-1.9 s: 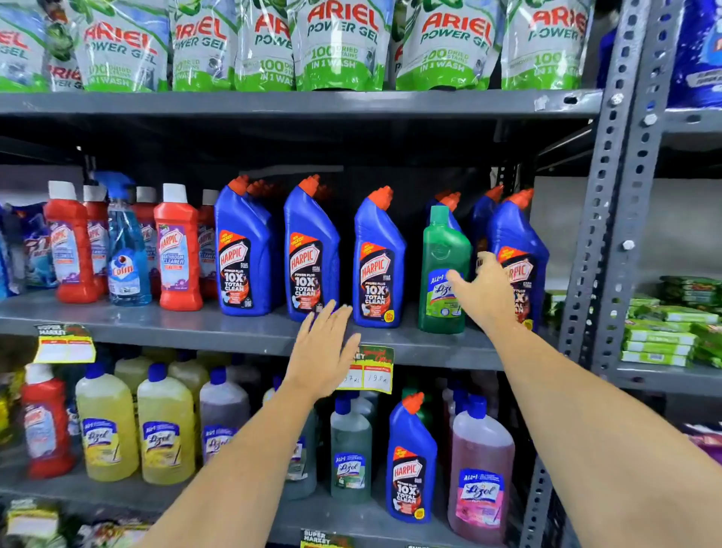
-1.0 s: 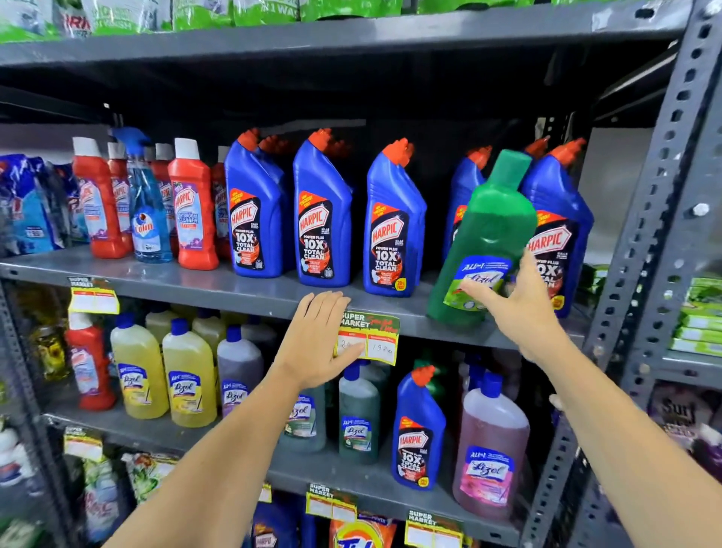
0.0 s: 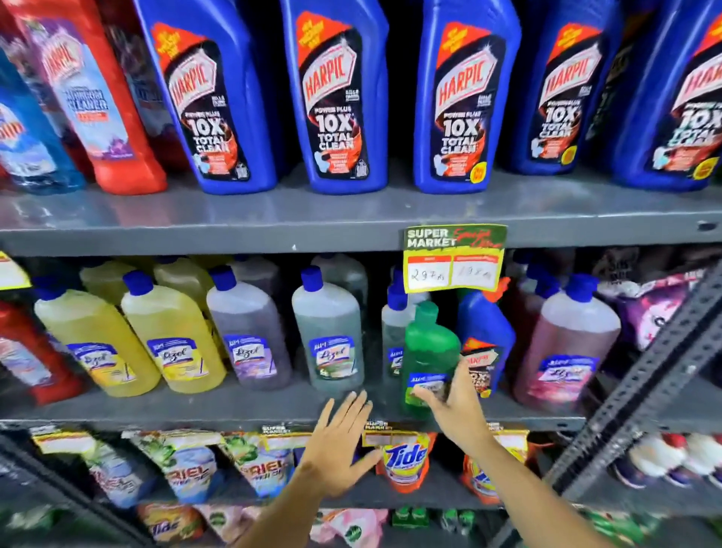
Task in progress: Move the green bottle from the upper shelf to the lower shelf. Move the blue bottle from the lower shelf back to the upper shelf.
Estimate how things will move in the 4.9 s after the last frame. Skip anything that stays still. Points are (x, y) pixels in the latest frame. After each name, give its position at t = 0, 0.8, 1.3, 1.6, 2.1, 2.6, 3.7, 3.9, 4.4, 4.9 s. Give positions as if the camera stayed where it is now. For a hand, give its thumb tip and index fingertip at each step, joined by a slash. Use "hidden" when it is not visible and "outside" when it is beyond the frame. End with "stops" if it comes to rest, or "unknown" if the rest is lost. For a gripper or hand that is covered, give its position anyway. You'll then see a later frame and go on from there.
blue Harpic toilet cleaner bottle: (485, 339) (484, 339) (493, 356) (611, 353) (696, 33) (623, 59) (585, 63) (587, 61) (588, 60) (588, 77)
left hand: (382, 449)/(370, 401) (381, 457)/(368, 400) (380, 452)/(368, 405) (419, 346)/(419, 296) (424, 248)/(402, 208) (426, 243)/(404, 213) (429, 239)/(404, 212) (429, 240)/(405, 213) (425, 240)/(404, 212) (373, 383)/(376, 362)
right hand: (417, 393)/(435, 355) (454, 361)/(506, 338) (458, 377)/(516, 341) (528, 405)/(627, 325) (619, 99)/outside (563, 99)/(664, 52) (515, 170)/(618, 92) (515, 169)/(616, 93) (516, 166)/(624, 91) (497, 333)/(513, 309)

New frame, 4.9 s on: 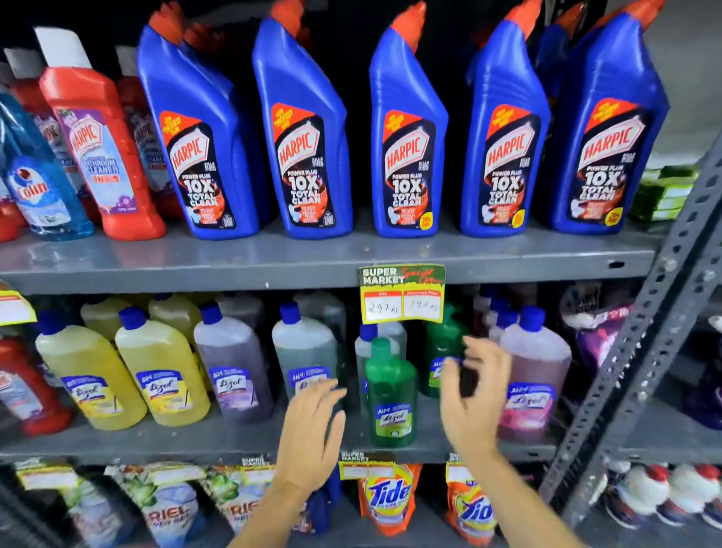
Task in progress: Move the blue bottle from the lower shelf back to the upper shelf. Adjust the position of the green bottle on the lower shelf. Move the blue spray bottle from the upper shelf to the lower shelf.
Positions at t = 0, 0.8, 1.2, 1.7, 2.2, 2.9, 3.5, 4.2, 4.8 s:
green Lizol bottle: (390, 395) (404, 390) (453, 385) (451, 378) (449, 375) (447, 373) (453, 362) hidden hidden
blue Colin spray bottle: (32, 167) (32, 167) (32, 167) (32, 167) (32, 167) (32, 167) (32, 167) (32, 167) outside
left hand: (341, 409)/(346, 390) (351, 472)/(342, 428) (353, 473)/(342, 426) (355, 475)/(342, 427) (357, 485)/(341, 427) (360, 486)/(340, 430) (343, 438)/(337, 426) outside/(11, 319) outside
right hand: (450, 359)/(463, 337) (376, 425)/(422, 397) (420, 422)/(471, 397) (419, 417)/(464, 392) (418, 412)/(461, 387) (418, 411)/(462, 384) (404, 404)/(435, 350) (45, 257)/(61, 211) (23, 202)/(44, 153)

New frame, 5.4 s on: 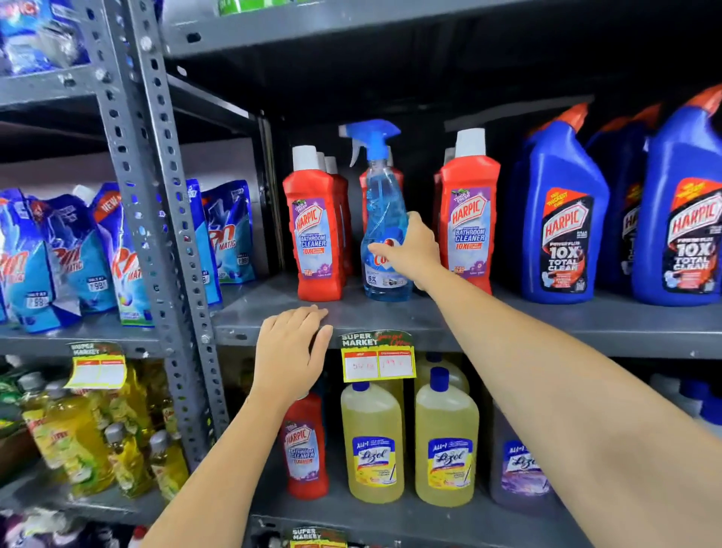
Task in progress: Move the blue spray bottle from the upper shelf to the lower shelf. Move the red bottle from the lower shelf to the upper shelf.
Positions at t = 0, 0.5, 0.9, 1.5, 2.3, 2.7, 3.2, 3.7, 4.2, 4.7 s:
blue Colin spray bottle: (384, 220) (363, 202) (381, 393) (402, 459) (394, 452) stops
red Harpic bathroom cleaner bottle: (303, 443) (303, 443) (303, 443) (303, 443) (303, 443) (302, 432) (298, 403) (379, 208) (371, 230) (385, 225)
left hand: (325, 325)/(321, 316) (324, 336)/(315, 311) (305, 485)/(306, 450) outside/(334, 512) outside/(331, 516) outside/(330, 515) (333, 527)/(331, 477) (317, 352)/(311, 312) (329, 362)/(320, 320) (328, 364)/(320, 321)
right hand: (369, 247)/(398, 228) (346, 253)/(371, 220) (366, 452)/(381, 399) (390, 491)/(406, 455) (338, 451)/(339, 428) (290, 452)/(314, 426) (291, 430)/(304, 399) (366, 228)/(383, 210) (364, 293)/(382, 253) (378, 287)/(398, 253)

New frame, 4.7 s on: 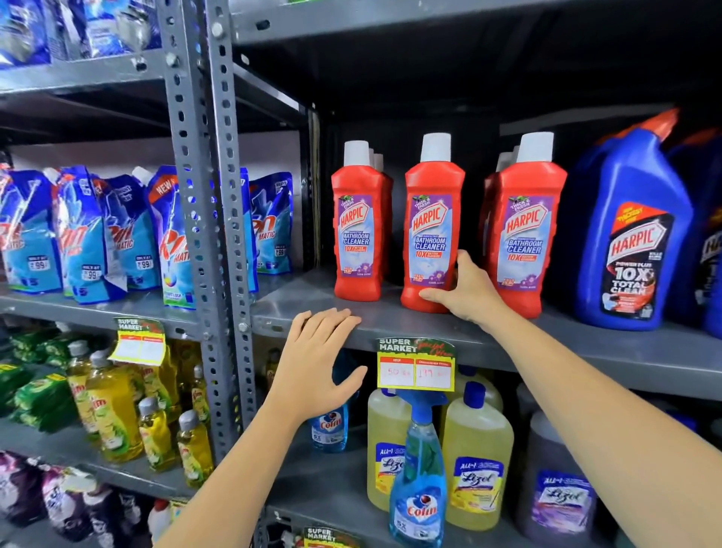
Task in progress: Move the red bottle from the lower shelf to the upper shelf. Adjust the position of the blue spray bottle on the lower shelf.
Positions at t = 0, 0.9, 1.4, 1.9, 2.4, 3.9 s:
blue Colin spray bottle: (419, 475) (419, 475) (419, 475) (419, 475) (415, 470) (310, 422)
left hand: (363, 367)/(357, 321) (368, 370)/(357, 321) (367, 373)/(361, 320) (353, 387)/(349, 330) (312, 537)/(314, 492) outside/(308, 503)
right hand: (419, 292)/(442, 258) (418, 300)/(436, 256) (417, 299)/(434, 260) (464, 272)/(492, 251) (409, 487)/(443, 461) (301, 452)/(328, 433)

